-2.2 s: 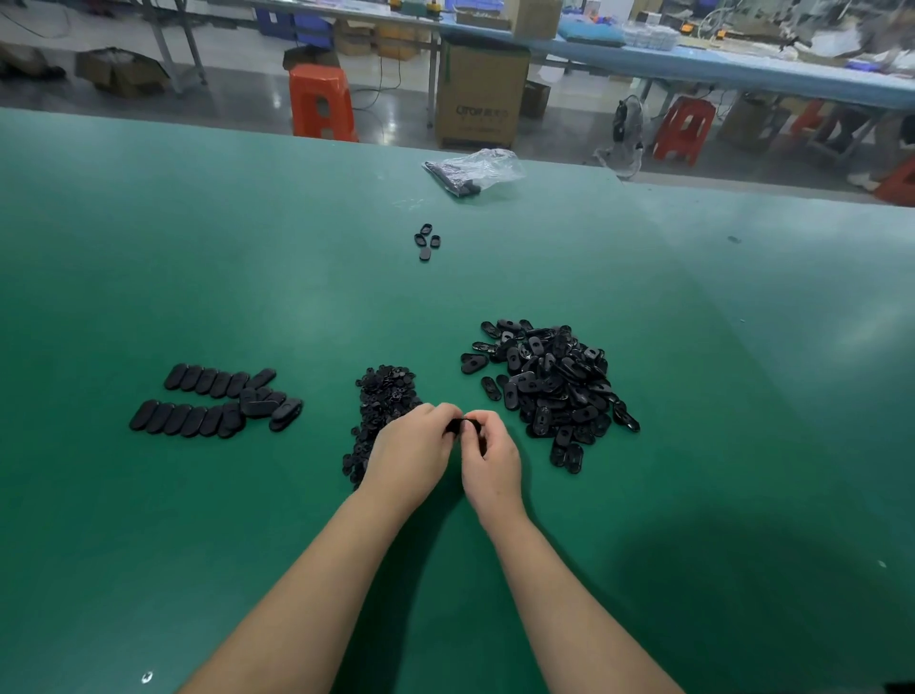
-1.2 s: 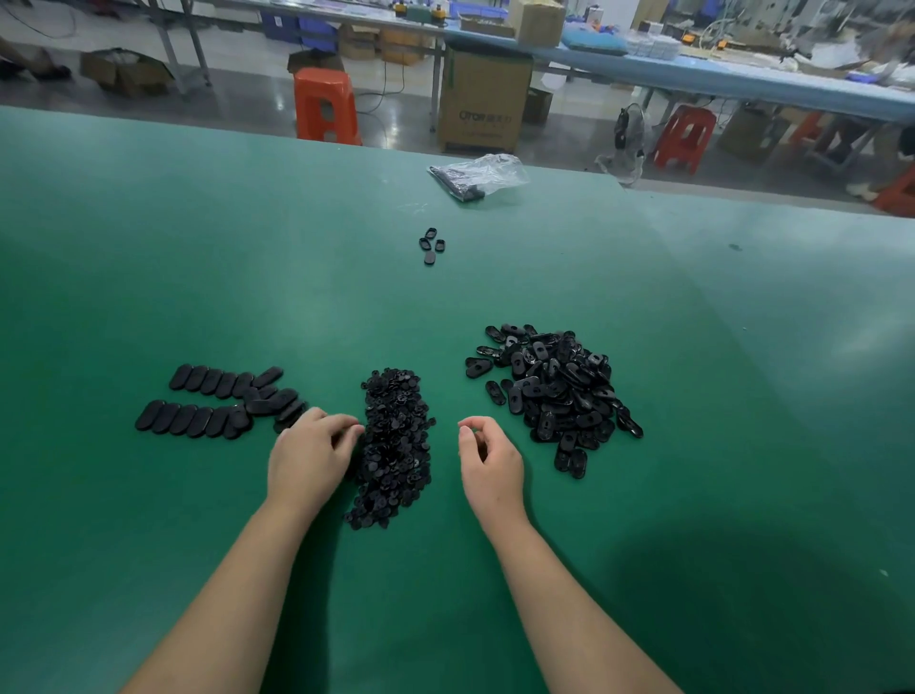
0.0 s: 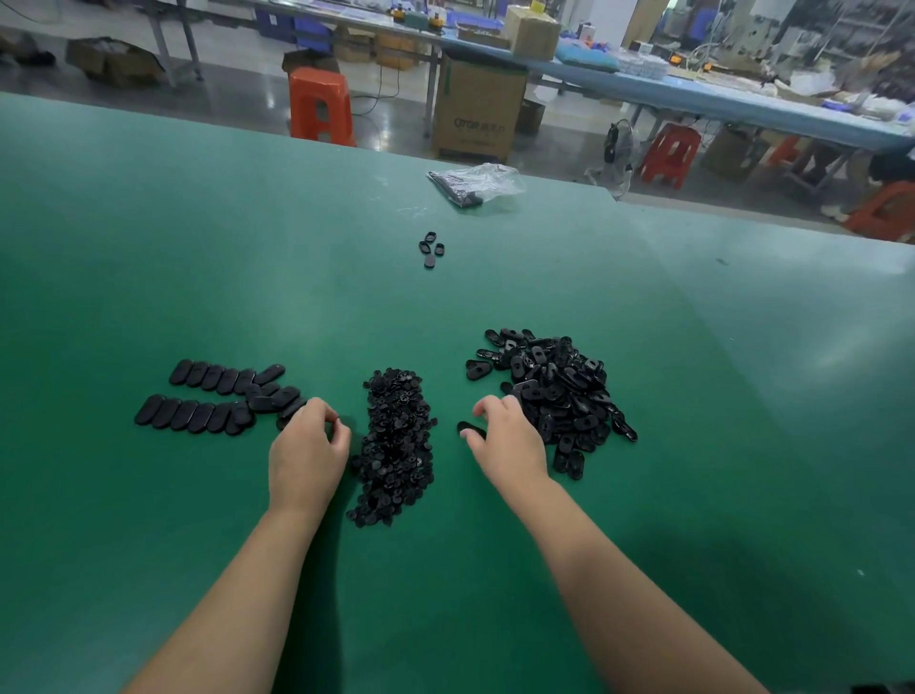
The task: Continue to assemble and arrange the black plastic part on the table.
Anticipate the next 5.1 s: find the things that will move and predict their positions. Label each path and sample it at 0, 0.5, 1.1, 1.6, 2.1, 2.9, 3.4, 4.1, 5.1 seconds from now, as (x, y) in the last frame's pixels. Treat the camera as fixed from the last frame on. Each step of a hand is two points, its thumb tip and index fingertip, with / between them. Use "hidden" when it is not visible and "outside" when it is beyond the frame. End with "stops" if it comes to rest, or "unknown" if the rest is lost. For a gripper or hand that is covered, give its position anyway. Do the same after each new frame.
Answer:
small black plastic insert: (335, 421) (335, 417) (339, 416) (336, 418) (344, 416) (436, 422) (451, 430) hidden hidden
left hand: (335, 426)/(331, 432) (334, 424)/(335, 416) (334, 420)/(339, 409) (334, 422)/(338, 410) (340, 420)/(343, 419) (420, 434)/(429, 427) (442, 435)/(451, 435) (447, 438)/(446, 432) (444, 427)/(450, 429)
right hand: (465, 427)/(478, 410) (471, 426)/(465, 405) (468, 433)/(462, 428) (459, 443)/(454, 429) (461, 444)/(452, 420) (461, 439)/(452, 425) stops

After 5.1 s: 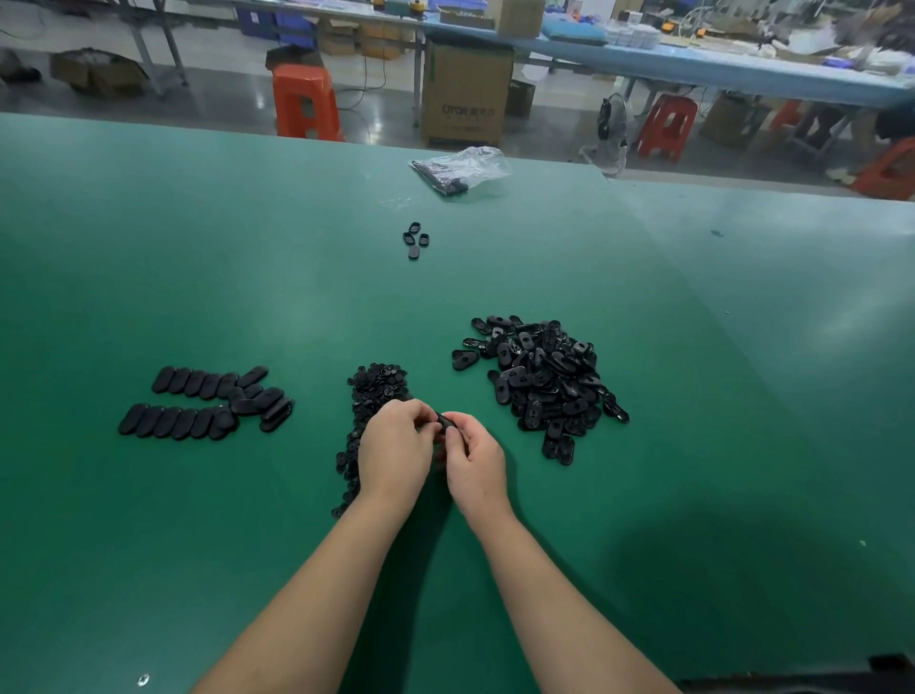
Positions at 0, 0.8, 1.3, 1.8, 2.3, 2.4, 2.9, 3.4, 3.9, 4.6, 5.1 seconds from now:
black oval plastic shell: (446, 422) (443, 422) (443, 427) (442, 424) (441, 426) (441, 426) (442, 424) (442, 426) (443, 426) (244, 396) (244, 396)
left hand: (428, 420)/(434, 421) (425, 420)/(429, 421) (426, 422)/(430, 426) (430, 428)/(437, 422) (428, 429)/(434, 428) (429, 430)/(433, 429) (430, 428)/(437, 431) (428, 431)/(433, 433) (430, 434)/(442, 411) (240, 400)/(228, 388) (333, 418)/(339, 416)

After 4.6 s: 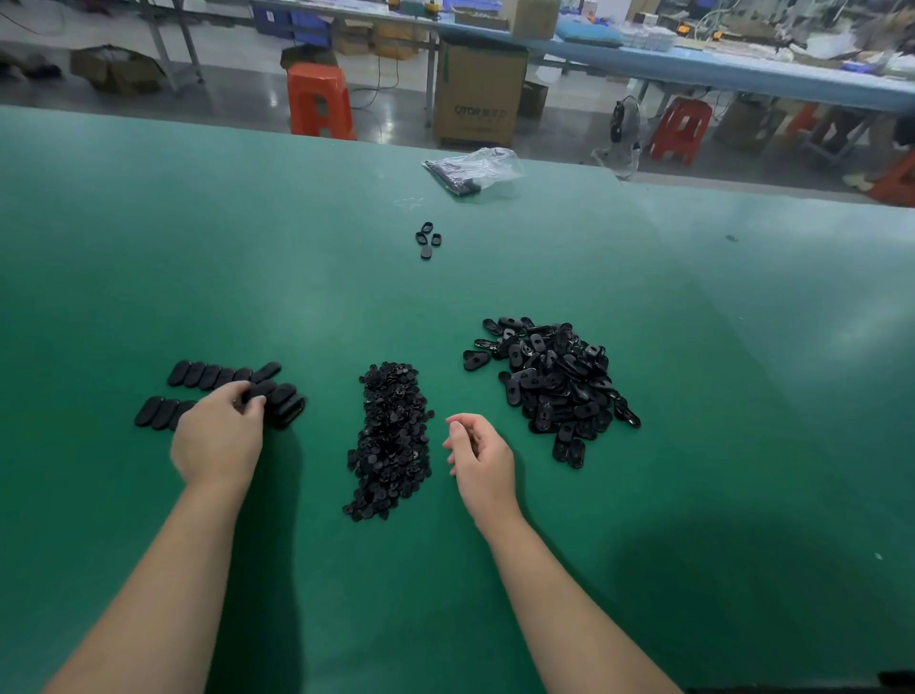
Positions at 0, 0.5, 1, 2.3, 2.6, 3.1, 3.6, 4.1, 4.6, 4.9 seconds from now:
black oval plastic shell: (513, 393) (513, 393) (513, 393) (510, 390) (507, 389) (480, 389) (465, 414) stops
small black plastic insert: hidden hidden (359, 434) (359, 431) (349, 425) (349, 424) (347, 424) (344, 422) stops
left hand: (254, 395)/(242, 383) (345, 415)/(351, 413) (357, 438)/(354, 423) (354, 433)/(347, 438) (346, 425)/(341, 434) (346, 428)/(343, 431) (341, 430)/(347, 422) (337, 428)/(339, 417) (331, 427)/(330, 410) (335, 424)/(325, 419)
right hand: (454, 424)/(444, 428) (454, 427)/(441, 431) (455, 434)/(441, 433) (507, 396)/(518, 382) (503, 393)/(517, 377) (479, 396)/(474, 389) (478, 420)/(470, 416) (469, 422)/(468, 403) (467, 422)/(458, 421) (465, 421)/(462, 419)

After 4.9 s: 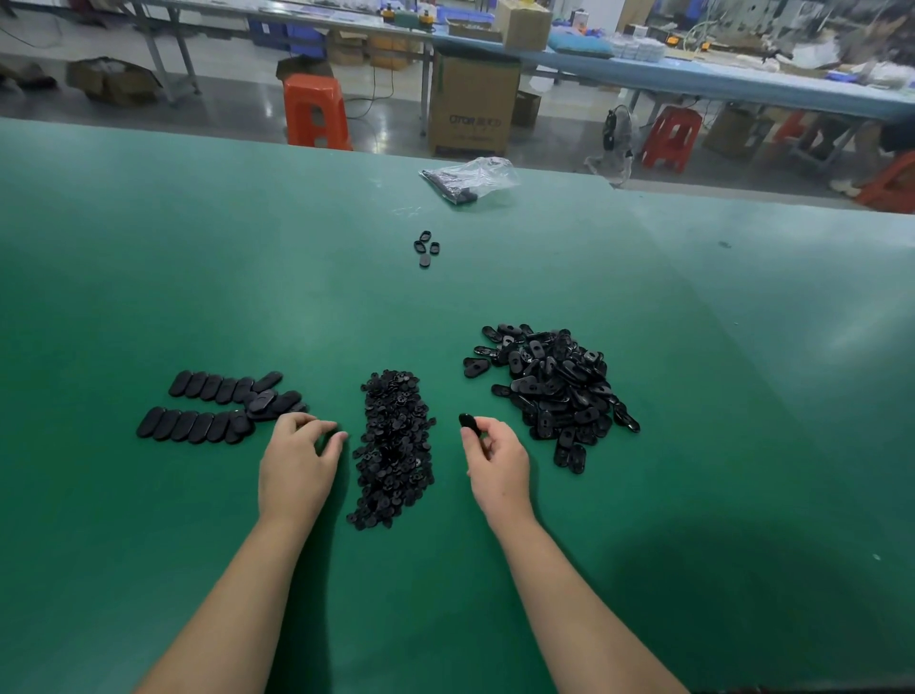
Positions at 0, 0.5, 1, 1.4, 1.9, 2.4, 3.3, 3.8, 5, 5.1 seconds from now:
small black plastic insert: (340, 429) (345, 433) (342, 432) (342, 431) (397, 408) (435, 416) hidden hidden hidden hidden
left hand: (338, 433)/(328, 428) (335, 438)/(344, 431) (335, 437)/(333, 432) (336, 436)/(341, 438) (392, 418)/(396, 404) (430, 418)/(436, 415) (458, 423)/(450, 411) (464, 427)/(460, 421) (459, 428)/(458, 432) (460, 425)/(462, 431)

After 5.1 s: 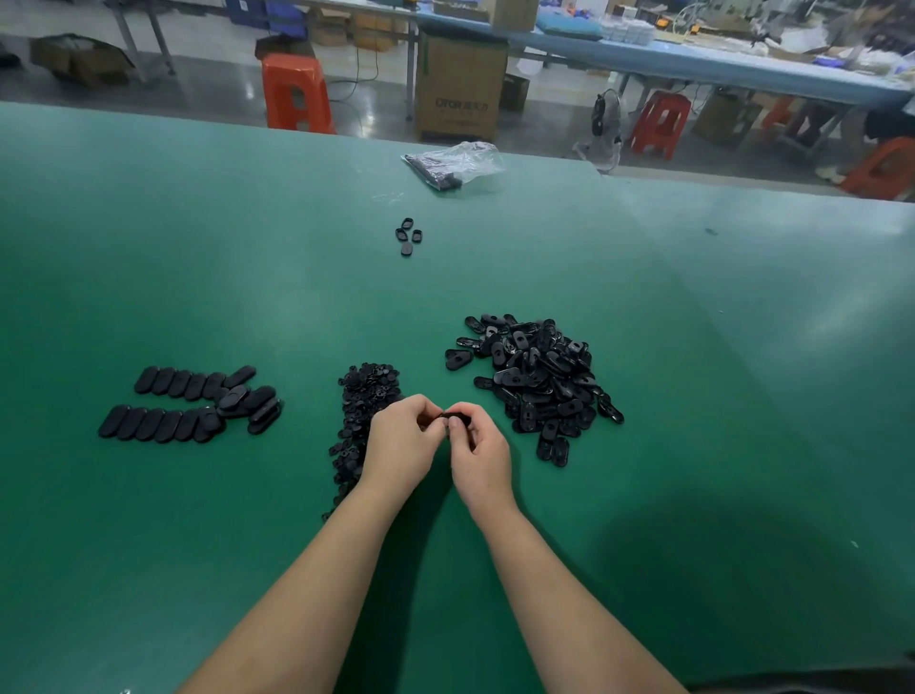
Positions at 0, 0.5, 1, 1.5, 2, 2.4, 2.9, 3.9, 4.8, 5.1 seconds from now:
black oval plastic shell: (455, 418) (442, 420) (245, 405) stops
black oval plastic shell: hidden hidden hidden (527, 418) (527, 418) (527, 418) (527, 418) (518, 409) (451, 420) (449, 422)
small black plastic insert: hidden hidden hidden hidden (335, 445) (323, 423) (326, 409) (316, 411) (317, 410) (310, 409)
left hand: (440, 419)/(442, 425) (429, 418)/(428, 407) (239, 406)/(227, 398) (329, 435)/(321, 432) (328, 443)/(336, 442) (318, 429)/(318, 432) (316, 416)/(326, 404) (311, 416)/(310, 401) (312, 415)/(316, 408) (306, 415)/(308, 403)
right hand: (453, 422)/(444, 415) (451, 417)/(442, 409) (447, 419)/(438, 418) (448, 421)/(437, 423) (445, 422)/(435, 424) (446, 422)/(436, 424) (447, 430)/(436, 428) (519, 409)/(514, 401) (451, 429)/(451, 422) (449, 428)/(454, 411)

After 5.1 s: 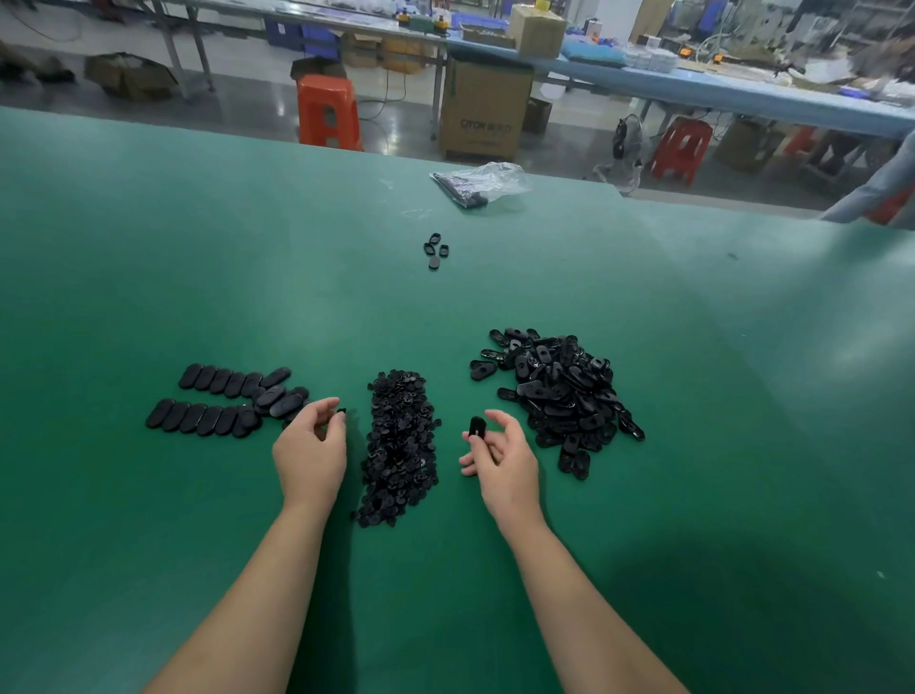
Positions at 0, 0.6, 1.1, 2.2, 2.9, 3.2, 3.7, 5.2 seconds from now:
black oval plastic shell: (476, 429) (476, 432) (469, 432) (473, 429) (473, 430) (472, 432) (473, 432) (296, 396)
small black plastic insert: (342, 411) (358, 415) (456, 430) hidden hidden hidden hidden hidden
left hand: (338, 416)/(339, 405) (352, 420)/(359, 413) (452, 436)/(459, 435) (471, 434)/(466, 433) (461, 432)/(466, 434) (460, 433)/(464, 437) (461, 435)/(464, 439) (303, 397)/(302, 389)
right hand: (474, 436)/(480, 419) (473, 437)/(474, 411) (472, 441)/(464, 439) (474, 436)/(464, 432) (477, 436)/(468, 439) (476, 436)/(465, 437) (474, 436)/(465, 435) (475, 431)/(470, 423)

